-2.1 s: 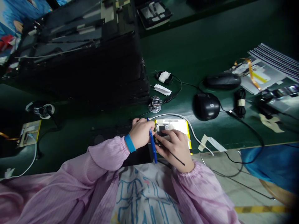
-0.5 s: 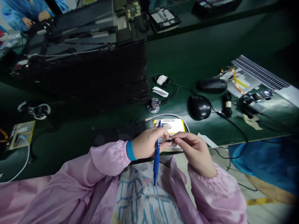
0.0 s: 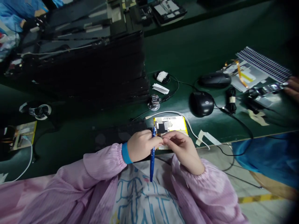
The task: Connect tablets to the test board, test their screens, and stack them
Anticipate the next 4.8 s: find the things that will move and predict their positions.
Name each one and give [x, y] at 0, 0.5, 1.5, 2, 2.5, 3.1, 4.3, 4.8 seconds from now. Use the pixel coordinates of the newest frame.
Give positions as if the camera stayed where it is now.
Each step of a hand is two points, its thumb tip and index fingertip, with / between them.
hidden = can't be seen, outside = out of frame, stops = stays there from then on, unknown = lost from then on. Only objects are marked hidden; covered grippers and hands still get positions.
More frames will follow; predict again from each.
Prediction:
blue pen: [153, 156] [151, 148] [151, 148] [146, 159] [91, 138] [80, 139] [77, 140] [81, 137]
black tablet: [121, 137] [121, 137] [121, 137] [121, 137] [118, 147] [118, 147] [110, 154] [115, 155]
black ribbon cable: [163, 139] [159, 138] [159, 139] [156, 140] [153, 148] stops
left hand: [160, 143]/[159, 145] [153, 137]/[152, 141] [154, 137]/[152, 142] [151, 144]/[151, 145] [91, 131]/[87, 133] [89, 130]/[84, 132] [87, 132]/[85, 135] [91, 130]/[88, 134]
right hand: [163, 139]/[163, 139] [165, 139]/[161, 136] [164, 142]/[158, 136] [160, 145]/[158, 135] [159, 149]/[159, 135] [158, 136]/[165, 122] [122, 158]/[119, 138] [122, 168]/[112, 163]

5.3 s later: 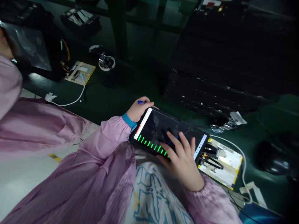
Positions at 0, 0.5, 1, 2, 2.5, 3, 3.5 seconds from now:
blue pen: [141, 103] [141, 103] [137, 99] [138, 98] [139, 97] stops
black tablet: [168, 140] [168, 140] [166, 138] [168, 136] [168, 137] [168, 136] [167, 134]
clear protective film: hidden hidden hidden [148, 153] [194, 168] [188, 163] [176, 159]
left hand: [156, 102]/[148, 104] [156, 103]/[148, 105] [154, 96]/[148, 102] stops
right hand: [160, 153]/[160, 145] [159, 153]/[155, 145] [160, 134]/[163, 121] [155, 157]/[152, 161] [257, 167]/[259, 168] [224, 179]/[223, 173] [161, 206]/[151, 186]

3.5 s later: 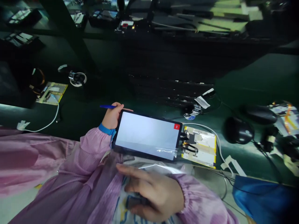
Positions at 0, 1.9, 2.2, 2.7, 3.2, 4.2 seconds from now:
clear protective film: [147, 159] hidden [162, 141] [143, 149] [148, 150] hidden
left hand: [124, 105]/[119, 108] [125, 106]/[120, 110] [125, 115]/[120, 111] [123, 116]/[119, 110] [123, 113]/[119, 109] [124, 104]/[120, 108]

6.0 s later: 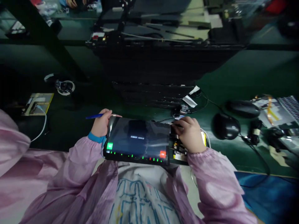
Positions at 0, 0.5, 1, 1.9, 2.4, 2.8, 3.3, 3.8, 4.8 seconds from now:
blue pen: [95, 116] [94, 111] [95, 110] [103, 118] [102, 118] [103, 119] [105, 128] [105, 129] [108, 128]
white USB cable: [207, 136] [216, 135] [217, 136] [212, 136] [211, 136] stops
left hand: [113, 111]/[109, 114] [114, 109]/[109, 111] [115, 111]/[109, 110] [119, 111]/[113, 111] [117, 112]/[111, 112] [118, 114]/[111, 113] [119, 120]/[111, 116] stops
right hand: [175, 124]/[175, 124] [181, 144]/[179, 143] [182, 145]/[178, 144] [178, 143]/[172, 144] [172, 146]/[171, 144] [172, 146]/[169, 143] [170, 145]/[171, 147] [171, 145]/[170, 147] [173, 144]/[171, 145]

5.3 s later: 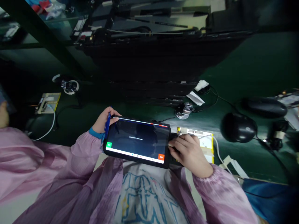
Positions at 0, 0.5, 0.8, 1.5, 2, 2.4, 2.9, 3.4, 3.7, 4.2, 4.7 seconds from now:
white USB cable: [214, 138] [222, 135] [216, 132] stops
black USB cable: [202, 109] [202, 109] [205, 107] [195, 110] [196, 110] [200, 112] [204, 111] [201, 111] [200, 112] [197, 113] [194, 115]
right hand: [169, 145]/[169, 146] [184, 143]/[181, 144] [171, 121]/[166, 119] [186, 129]/[182, 131] [168, 135]/[167, 134] [181, 145]/[179, 145] [178, 143]/[176, 146] [176, 146]/[175, 147] [176, 145]/[172, 146] [174, 145]/[171, 147] [170, 148]/[167, 147]

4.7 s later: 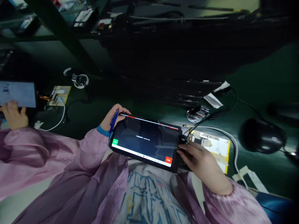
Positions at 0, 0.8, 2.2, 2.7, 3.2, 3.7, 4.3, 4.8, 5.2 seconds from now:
blue pen: [114, 120] [116, 123] [120, 128] [124, 127] [124, 127] [121, 123] [120, 124] [117, 125] [108, 122]
black tablet: [145, 141] [144, 141] [136, 150] [133, 144] [138, 149] [139, 144] [140, 143] [140, 144] [142, 140]
black USB cable: [210, 117] [204, 115] hidden hidden hidden [206, 117] [206, 117] [206, 117] hidden
left hand: [126, 117]/[119, 113] [128, 118]/[120, 114] [127, 126]/[120, 121] [131, 125]/[122, 122] [127, 121]/[120, 120] [126, 118]/[121, 117] [126, 118]/[122, 116] [125, 117]/[120, 116] [122, 114]/[118, 113]
right hand: [180, 150]/[176, 148] [198, 137]/[199, 136] unknown

